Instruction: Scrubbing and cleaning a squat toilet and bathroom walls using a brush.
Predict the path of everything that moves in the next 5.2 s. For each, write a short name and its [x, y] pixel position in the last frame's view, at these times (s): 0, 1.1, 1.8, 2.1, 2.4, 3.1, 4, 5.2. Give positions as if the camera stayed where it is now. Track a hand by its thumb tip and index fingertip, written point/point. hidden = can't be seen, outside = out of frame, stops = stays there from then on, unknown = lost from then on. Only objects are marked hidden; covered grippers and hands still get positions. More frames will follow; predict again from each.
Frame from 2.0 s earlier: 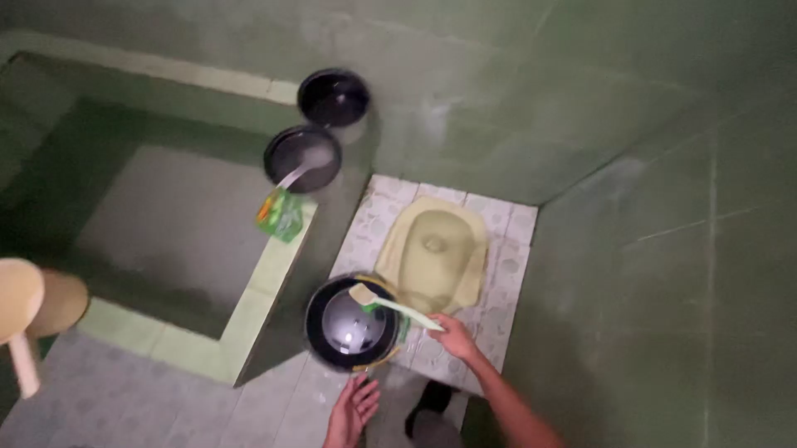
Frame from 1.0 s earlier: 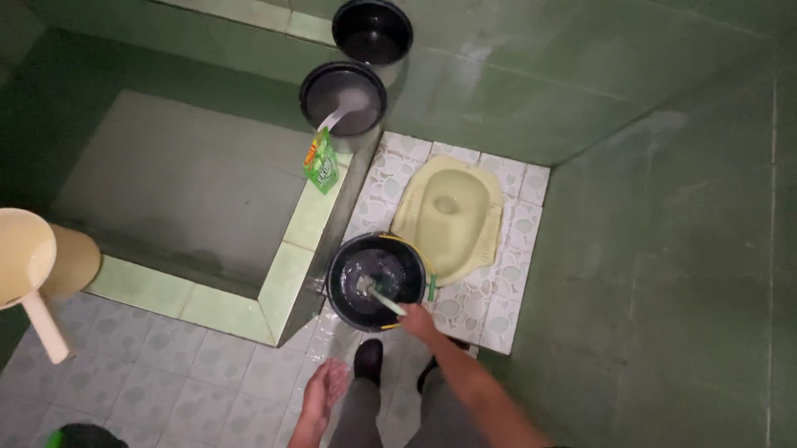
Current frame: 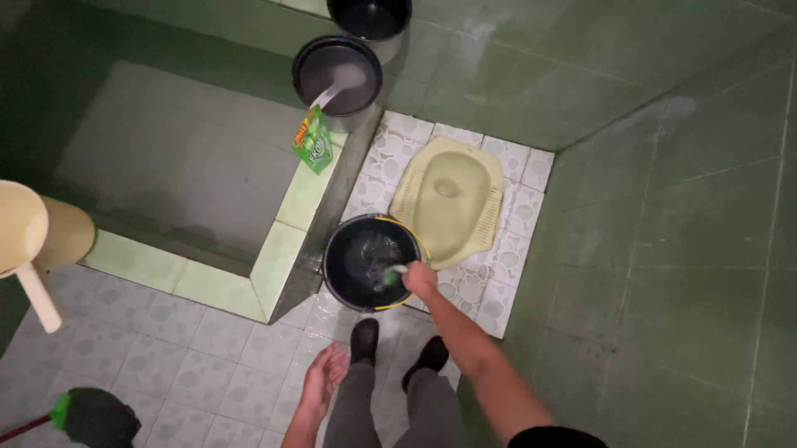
white long-handled toilet brush with green bristles: [397, 270] [400, 282] [396, 292] [401, 279] [479, 264] [521, 244] [515, 254] [514, 247]
black bucket with yellow handle: [371, 263] [371, 263] [371, 263] [371, 263] [371, 263] [366, 282] [369, 287] [362, 287]
left hand: [328, 347]/[337, 341] [338, 327]/[343, 321] [341, 308]/[337, 297] [357, 300]/[349, 287] [381, 295]/[372, 283] [415, 329]/[403, 307] [384, 333]/[385, 329] [373, 363]/[374, 351]
right hand: [406, 274]/[405, 271] [416, 297]/[413, 284] [410, 304]/[407, 293] [428, 304]/[428, 287] [499, 310]/[495, 307] [521, 268]/[520, 269] [520, 281]/[523, 282] [517, 265]/[523, 266]

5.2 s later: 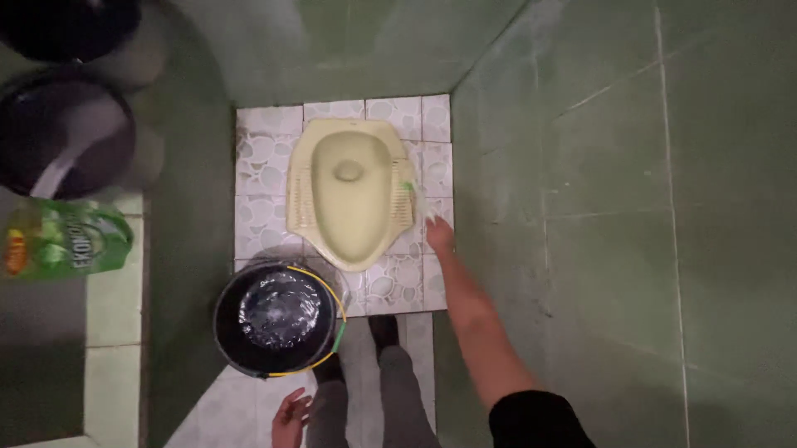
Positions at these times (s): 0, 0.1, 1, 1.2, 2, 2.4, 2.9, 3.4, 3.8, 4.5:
white long-handled toilet brush with green bristles: [418, 199] [422, 197] [422, 220] [420, 197] [389, 259] [357, 250] [311, 187] [311, 194] [329, 247] [316, 189]
left hand: [305, 396]/[304, 381] [302, 394]/[304, 381] [328, 367]/[327, 357] [330, 370]/[329, 360] [324, 369]/[327, 360] [324, 369]/[325, 360] [312, 378]/[313, 367] [309, 377]/[309, 366] [323, 367]/[324, 355] [324, 359]/[322, 350]
right hand: [427, 217]/[436, 214] [431, 220]/[437, 218] [426, 235]/[433, 229] [428, 227]/[437, 223] [409, 284]/[413, 277] [377, 285]/[378, 270] [324, 205]/[330, 204] [327, 213]/[336, 211] [354, 268]/[363, 258] [333, 208]/[342, 201]

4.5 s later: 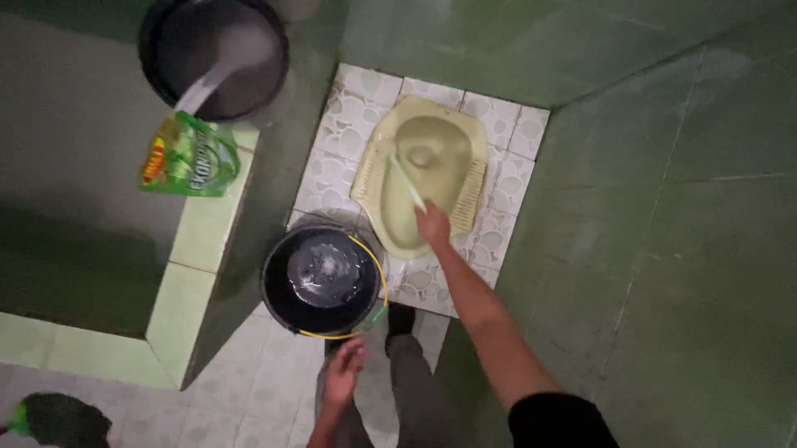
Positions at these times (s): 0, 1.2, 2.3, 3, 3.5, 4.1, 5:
white long-handled toilet brush with green bristles: [403, 178] [409, 175] [447, 246] [416, 264] [425, 273] [394, 260] [387, 243]
left hand: [361, 350]/[361, 340] [395, 250]/[386, 234] [389, 245]/[382, 229] [376, 262]/[365, 253] [350, 278]/[341, 266] [339, 290]/[333, 275] [338, 284]/[333, 270]
right hand: [414, 204]/[423, 199] [420, 203]/[424, 199] [452, 279]/[461, 274] [433, 294]/[429, 286] [446, 297]/[443, 295] [404, 292]/[415, 284] [402, 272]/[411, 257]

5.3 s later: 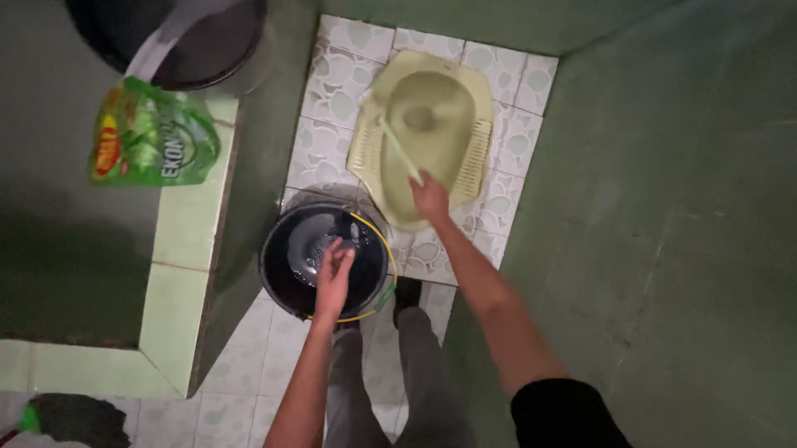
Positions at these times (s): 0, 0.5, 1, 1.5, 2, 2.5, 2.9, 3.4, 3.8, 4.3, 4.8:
white long-handled toilet brush with green bristles: [396, 146] [408, 114] [475, 99] [479, 187] [439, 201] [416, 199] [406, 199] [401, 201] [389, 202] [405, 150] [394, 133]
left hand: [350, 252]/[341, 238] [365, 233]/[358, 221] [374, 226]/[366, 215] [377, 234]/[370, 222] [381, 242]/[374, 229] [368, 247]/[364, 233] [366, 255]/[362, 240] [365, 261]/[360, 245] [365, 263]/[360, 246] [360, 261]/[354, 245] [362, 252]/[358, 237]
right hand: [410, 180]/[419, 173] [419, 145]/[430, 138] [485, 128]/[494, 124] [485, 218]/[498, 212] [446, 227]/[455, 224] [431, 237]/[429, 224] [420, 245]/[418, 230] [420, 242]/[420, 242] [403, 236]/[413, 236] [413, 185]/[423, 192] [408, 168]/[417, 177]

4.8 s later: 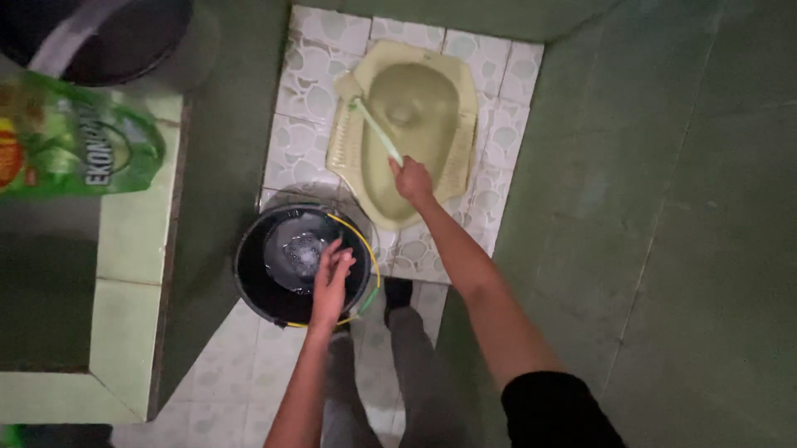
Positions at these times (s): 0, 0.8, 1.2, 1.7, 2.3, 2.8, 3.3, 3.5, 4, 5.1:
white long-handled toilet brush with green bristles: [374, 124] [420, 89] [466, 97] [465, 103] [488, 117] [468, 158] [435, 230] [400, 249] [380, 256] [372, 213]
left hand: [347, 256]/[342, 240] [367, 237]/[363, 223] [380, 231]/[375, 217] [382, 233]/[377, 221] [384, 235]/[379, 223] [387, 245]/[383, 230] [356, 282]/[353, 266] [349, 293]/[347, 275] [309, 315]/[307, 300] [309, 309]/[306, 294]
right hand: [392, 161]/[403, 170] [436, 126]/[444, 131] [474, 132]/[482, 139] [479, 130]/[492, 126] [492, 153]/[502, 161] [474, 195]/[482, 207] [442, 258]/[454, 263] [415, 285]/[414, 271] [421, 298]/[418, 319] [402, 239]/[407, 231]

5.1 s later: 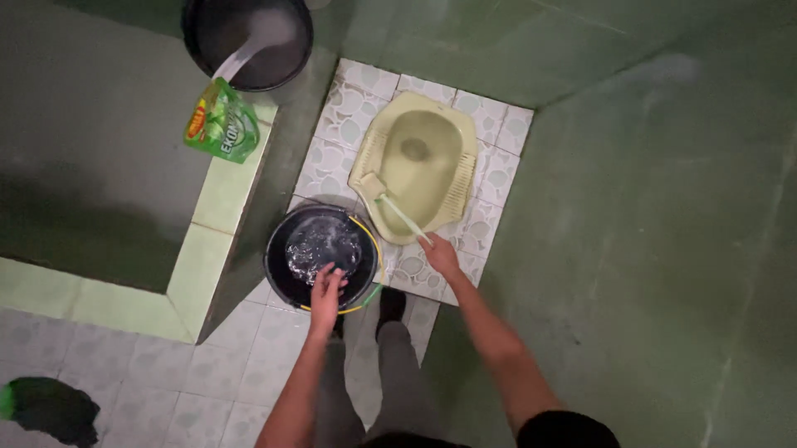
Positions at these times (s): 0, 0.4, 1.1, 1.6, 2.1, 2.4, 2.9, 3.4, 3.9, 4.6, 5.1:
white long-handled toilet brush with green bristles: [398, 213] [406, 167] [419, 176] [402, 177] [399, 177] [417, 146] [410, 197] [434, 255] [467, 240] [477, 226] [455, 242]
left hand: [337, 272]/[334, 263] [354, 262]/[351, 253] [383, 244]/[379, 234] [378, 245]/[374, 235] [390, 246]/[386, 237] [393, 246]/[390, 237] [387, 239]/[384, 234] [378, 238]/[378, 234] [389, 247]/[390, 242] [400, 238]/[396, 233] [401, 241]/[398, 236]
right hand: [419, 237]/[422, 235] [418, 189]/[426, 195] [438, 202]/[445, 200] [422, 195]/[432, 190] [422, 187]/[430, 179] [430, 168]/[440, 170] [427, 215]/[436, 208] [457, 273]/[465, 272] [478, 271]/[476, 263] [481, 254]/[483, 260] [465, 256]/[471, 263]

